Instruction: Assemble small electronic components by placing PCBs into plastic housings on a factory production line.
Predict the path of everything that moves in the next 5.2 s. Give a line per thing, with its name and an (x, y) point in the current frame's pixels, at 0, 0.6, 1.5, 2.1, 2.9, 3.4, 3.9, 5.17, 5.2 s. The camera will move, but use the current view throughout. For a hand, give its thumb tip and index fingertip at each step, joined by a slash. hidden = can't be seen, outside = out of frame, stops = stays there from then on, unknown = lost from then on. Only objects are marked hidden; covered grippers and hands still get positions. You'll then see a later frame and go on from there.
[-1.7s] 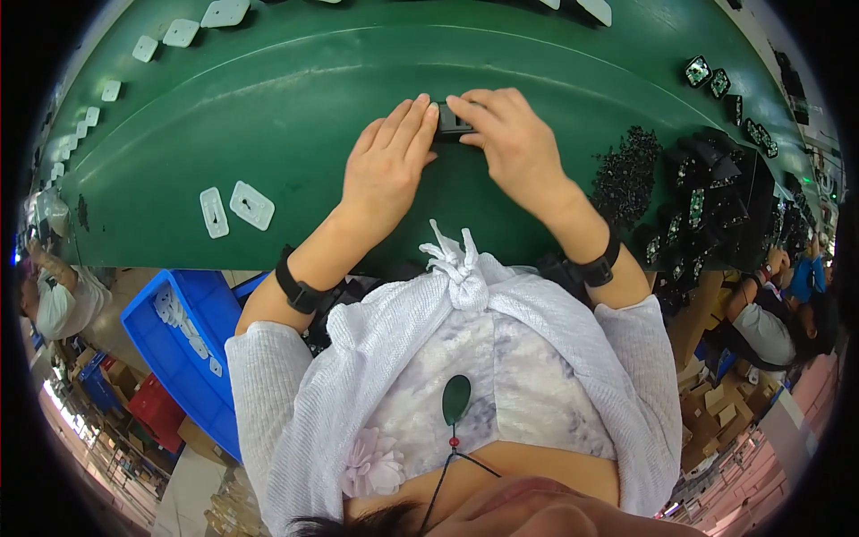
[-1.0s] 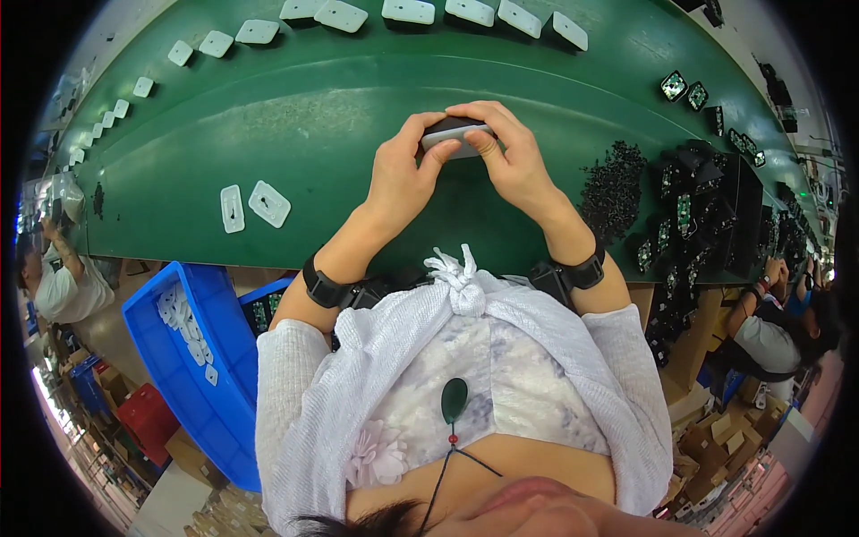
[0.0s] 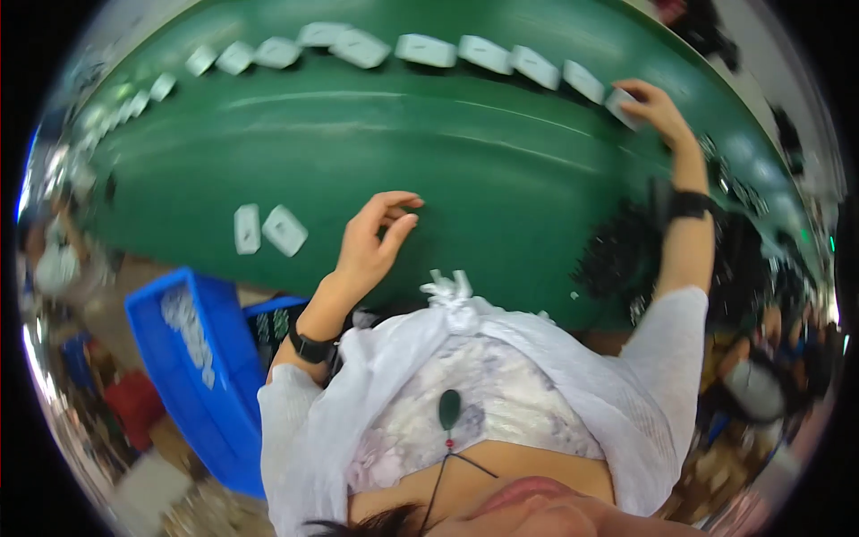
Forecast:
black housing with white cover: (623, 107) (604, 97) stops
white plastic cover: (285, 230) (295, 222) (460, 186) (489, 197) hidden hidden hidden (633, 100) (633, 100)
black housing with circuit board: (687, 149) (687, 149) (678, 142) (561, 192) (481, 197) (483, 199) (501, 186) (621, 105) (621, 105)
left hand: (410, 217)/(411, 196) (328, 220)/(284, 206) (442, 207)/(446, 166) (466, 210)/(484, 177) (437, 205)/(472, 182) (441, 220)/(473, 190) (468, 199)/(478, 167) (253, 225)/(226, 213) (251, 224)/(226, 212)
right hand: (621, 103)/(614, 83) (651, 89)/(645, 76) (674, 108)/(689, 117) (563, 209)/(570, 173) (495, 214)/(485, 185) (500, 218)/(485, 190) (504, 189)/(499, 165) (666, 88)/(665, 82) (674, 87)/(673, 83)

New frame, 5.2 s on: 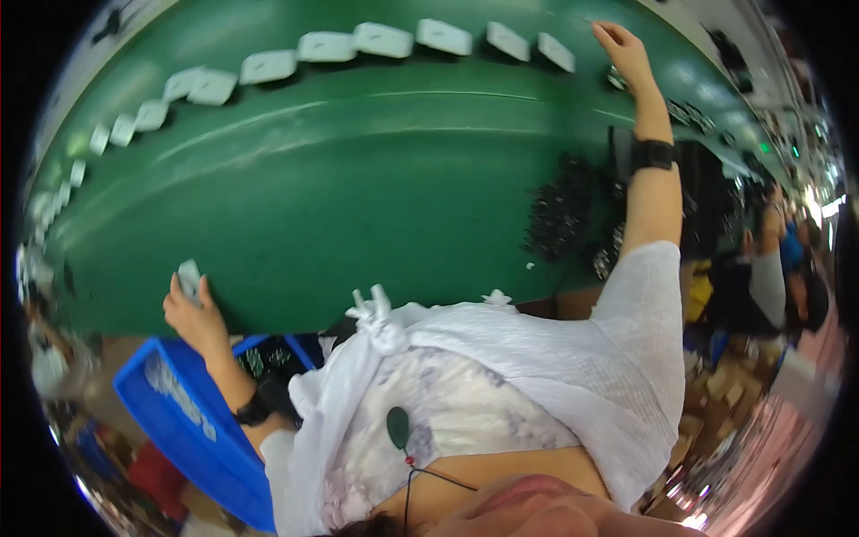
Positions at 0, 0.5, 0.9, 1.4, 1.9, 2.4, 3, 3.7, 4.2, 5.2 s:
white plastic cover: (189, 281) (336, 196) (387, 185) (408, 186) (418, 179) (406, 198) hidden hidden (441, 172) (569, 54)
black housing with circuit board: hidden (624, 171) (612, 168) (486, 166) (486, 145) (459, 176) (405, 195) (405, 192) (432, 142) (580, 66)
left hand: (199, 277)/(173, 271) (329, 209)/(326, 180) (371, 204)/(375, 174) (389, 203)/(392, 166) (413, 200)/(450, 182) (388, 205)/(390, 172) (361, 206)/(401, 177) (366, 217)/(396, 181) (426, 180)/(430, 173) (417, 193)/(432, 183)
right hand: (594, 26)/(593, 22) (618, 183)/(623, 149) (618, 183)/(615, 159) (497, 181)/(492, 148) (492, 160)/(499, 124) (471, 194)/(475, 161) (428, 205)/(411, 180) (428, 206)/(405, 183) (449, 167)/(453, 126) (565, 52)/(553, 40)

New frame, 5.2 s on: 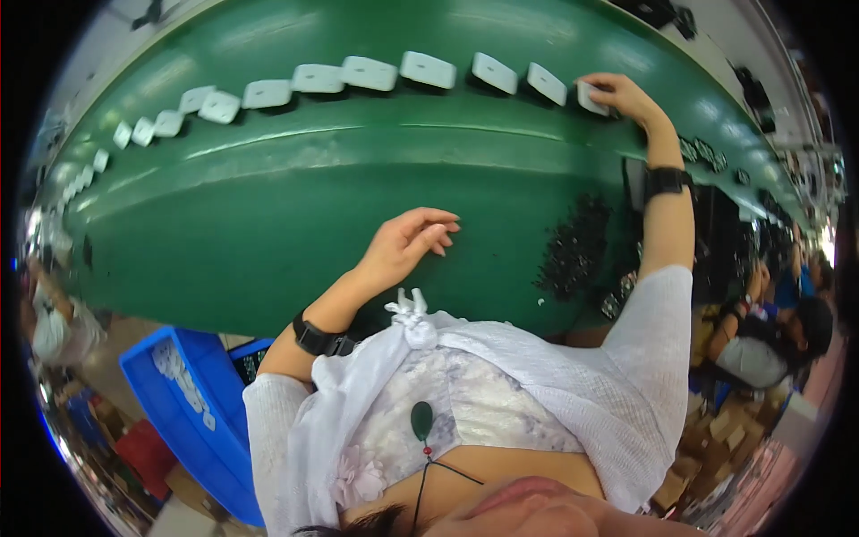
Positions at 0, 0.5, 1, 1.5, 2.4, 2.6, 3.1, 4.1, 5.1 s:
white plastic cover: (592, 98) (555, 109) stops
black housing with circuit board: (603, 110) (543, 120) stops
left hand: (438, 226)/(453, 218) (367, 237)/(378, 226) (256, 360)/(264, 364) (214, 444)/(224, 444) (194, 369)/(191, 378) (182, 368)/(188, 374) (172, 341)/(178, 359) (177, 327)/(189, 326) (198, 342)/(198, 325)
right hand: (589, 94)/(579, 81) (574, 47)/(564, 34) (349, 220)/(333, 226) (358, 222)/(350, 228) (381, 217)/(373, 223) (377, 219)/(368, 225) (374, 226)/(367, 233) (375, 229)/(366, 234) (370, 227)/(359, 235)

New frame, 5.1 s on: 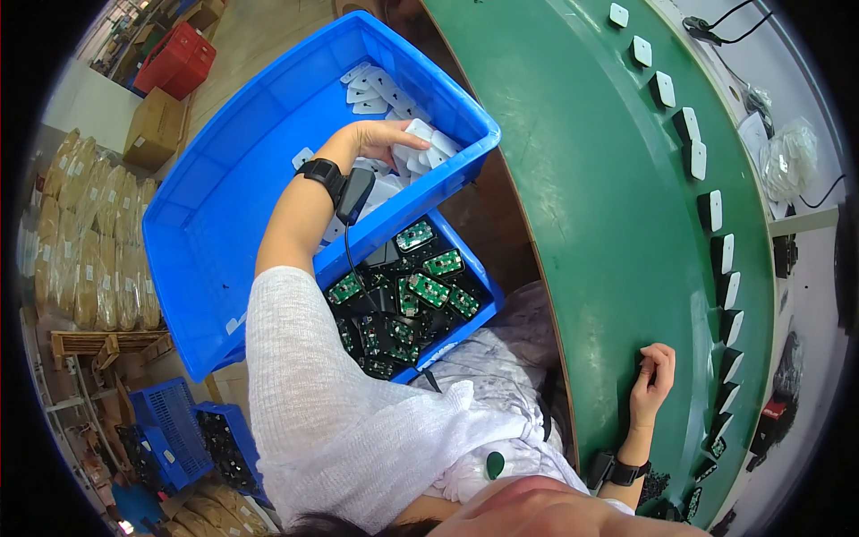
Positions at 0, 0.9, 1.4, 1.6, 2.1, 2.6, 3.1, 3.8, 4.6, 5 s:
bunch of white plastic covers: (424, 148) (424, 155) (396, 137) (379, 123) (591, 183) (682, 308) (669, 315) stops
left hand: (431, 141)/(433, 133) (432, 165)/(440, 146) (395, 135)/(402, 116) (376, 122)/(383, 102) (581, 178)/(587, 132) (679, 307)/(688, 271) (674, 269)/(687, 240) (338, 368)/(336, 343) (365, 178)/(345, 190) (405, 142)/(394, 156)
right hand: (650, 356)/(645, 351) (650, 357)/(646, 352) (649, 355)/(645, 351) (649, 356)/(646, 348) (642, 355)/(642, 345) (690, 351)/(692, 342) (682, 348)/(683, 338) (681, 350)/(682, 337) (681, 355)/(681, 344) (679, 357)/(680, 346)

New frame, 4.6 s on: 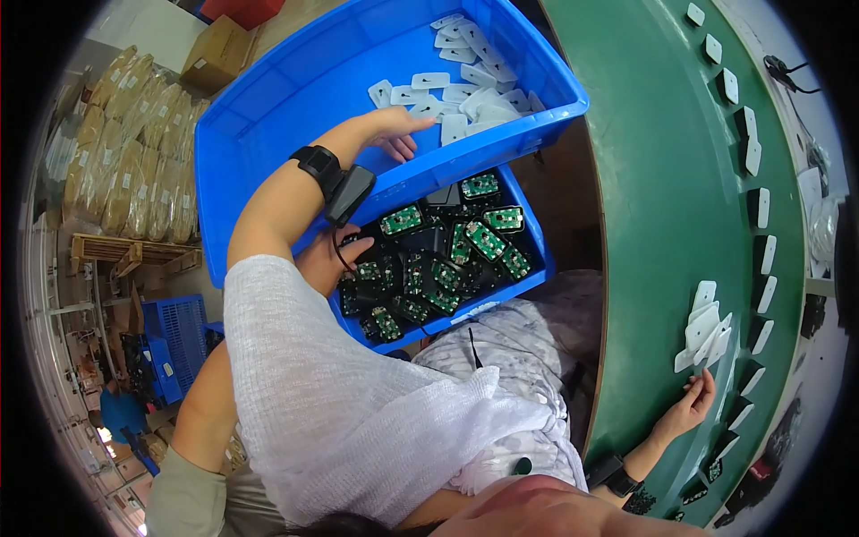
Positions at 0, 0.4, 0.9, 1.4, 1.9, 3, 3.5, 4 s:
bunch of white plastic covers: hidden hidden hidden (499, 101) (490, 106) (487, 80) (616, 118) (667, 213)
left hand: (440, 124)/(415, 133) (488, 96)/(471, 111) (522, 89)/(477, 94) (507, 92)/(499, 91) (507, 95)/(503, 100) (486, 72)/(480, 70) (621, 101)/(617, 85) (678, 197)/(686, 184)
right hand: (700, 379)/(703, 369) (699, 380)/(702, 370) (695, 386)/(699, 374) (701, 382)/(704, 371) (702, 387)/(705, 375) (695, 379)/(698, 368) (693, 369)/(697, 358) (694, 342)/(700, 334)

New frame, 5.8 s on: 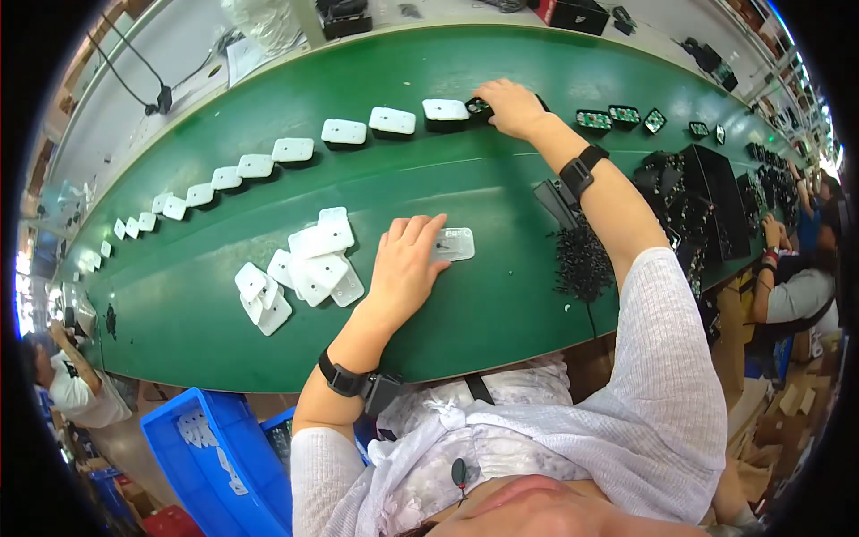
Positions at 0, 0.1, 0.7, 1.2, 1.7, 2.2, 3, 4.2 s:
white plastic cover: (446, 109) (446, 109) (446, 109) (446, 109) (446, 109) (446, 109) (446, 109) (391, 158)
black housing with circuit board: (446, 125) (446, 125) (446, 125) (446, 125) (446, 125) (446, 125) (446, 125) (375, 167)
white plastic cover: (451, 244) (454, 250) (441, 274) (456, 274) hidden hidden (449, 229) (440, 240)
black housing with circuit board: (482, 107) (483, 108) (492, 194) (493, 195) (446, 267) (447, 265) hidden (423, 242)
left hand: (442, 262)/(443, 215) (452, 266)/(448, 222) (434, 271)/(465, 247) (439, 281)/(447, 251) (419, 270)/(444, 241) (431, 284)/(445, 246) (460, 239)/(462, 264) (403, 216)/(365, 185)
right hand: (494, 112)/(479, 97) (492, 113)/(481, 94) (491, 180)/(491, 172) (504, 207)/(497, 175) (476, 277)/(458, 248) (480, 273)/(461, 245) (467, 212)/(459, 187) (421, 176)/(394, 133)

